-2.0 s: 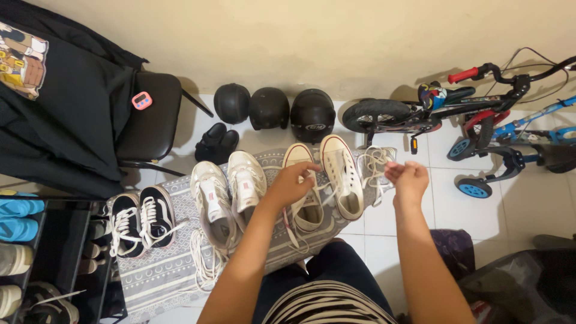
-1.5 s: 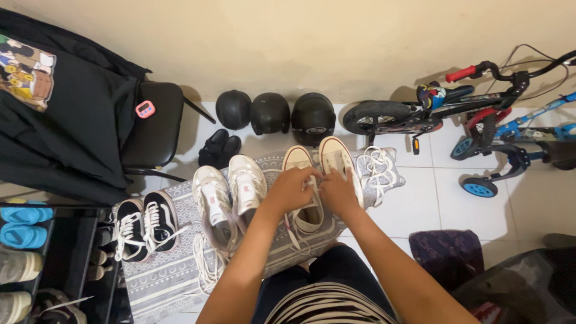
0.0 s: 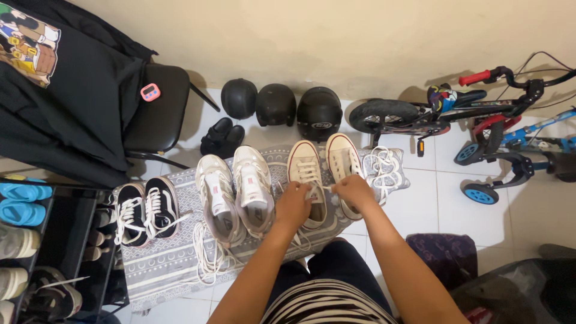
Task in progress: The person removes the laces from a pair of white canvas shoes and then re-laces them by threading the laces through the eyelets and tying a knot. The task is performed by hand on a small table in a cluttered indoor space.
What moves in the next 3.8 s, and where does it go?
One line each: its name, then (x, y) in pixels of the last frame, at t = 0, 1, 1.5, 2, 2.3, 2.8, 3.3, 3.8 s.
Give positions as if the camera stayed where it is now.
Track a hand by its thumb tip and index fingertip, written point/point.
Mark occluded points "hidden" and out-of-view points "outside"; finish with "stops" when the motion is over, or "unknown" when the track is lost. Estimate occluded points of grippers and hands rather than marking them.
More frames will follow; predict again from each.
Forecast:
left hand: (310, 200)/(309, 188) (276, 174)/(284, 171) (307, 181)/(305, 184) (308, 191)/(309, 193) (309, 192)/(307, 196) (307, 191)/(308, 195) (303, 204)/(297, 200) (325, 193)/(318, 185)
right hand: (332, 188)/(338, 192) (315, 195)/(318, 184) (334, 203)/(335, 216) (317, 188)/(322, 192) (318, 193)/(320, 195) (314, 191)/(315, 190) (328, 191)/(332, 194) (322, 178)/(325, 184)

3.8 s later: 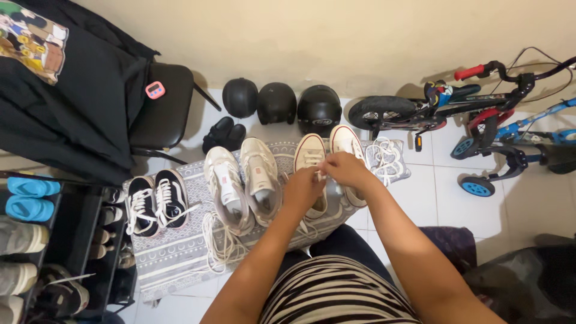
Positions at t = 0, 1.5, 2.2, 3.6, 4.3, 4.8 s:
left hand: (324, 180)/(316, 173) (312, 187)/(310, 184) (309, 184)/(307, 178) (312, 179)/(312, 175) (295, 159)/(295, 168) (282, 146)/(268, 143)
right hand: (320, 166)/(324, 172) (316, 188)/(321, 176) (320, 184)/(317, 181) (329, 182)/(323, 174) (316, 171)/(320, 170) (313, 165)/(314, 162)

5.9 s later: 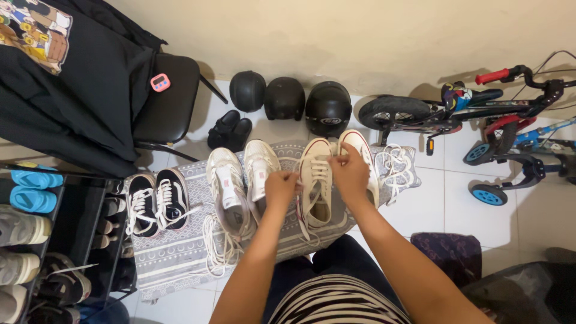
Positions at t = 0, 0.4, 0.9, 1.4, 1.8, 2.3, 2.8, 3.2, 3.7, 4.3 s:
white shoelace: (317, 175) (312, 176) (307, 176) (310, 176) (314, 176) (315, 176) (316, 177) (316, 177) (317, 177) (327, 180)
left hand: (296, 176)/(299, 179) (296, 171)/(298, 174) (295, 167)/(295, 172) (298, 177)/(296, 178) (302, 180)/(301, 177) (304, 180)/(302, 177) (307, 184)/(306, 177) (311, 185)/(306, 182) (307, 174)/(304, 180) (304, 166)/(304, 159)
right hand: (331, 158)/(340, 147) (316, 182)/(319, 184) (305, 182)/(309, 180) (317, 177)/(321, 177) (318, 195)/(317, 191) (317, 194)/(318, 190) (316, 195)/(319, 189) (316, 194)/(318, 189) (321, 196)/(323, 194) (361, 183)/(361, 182)

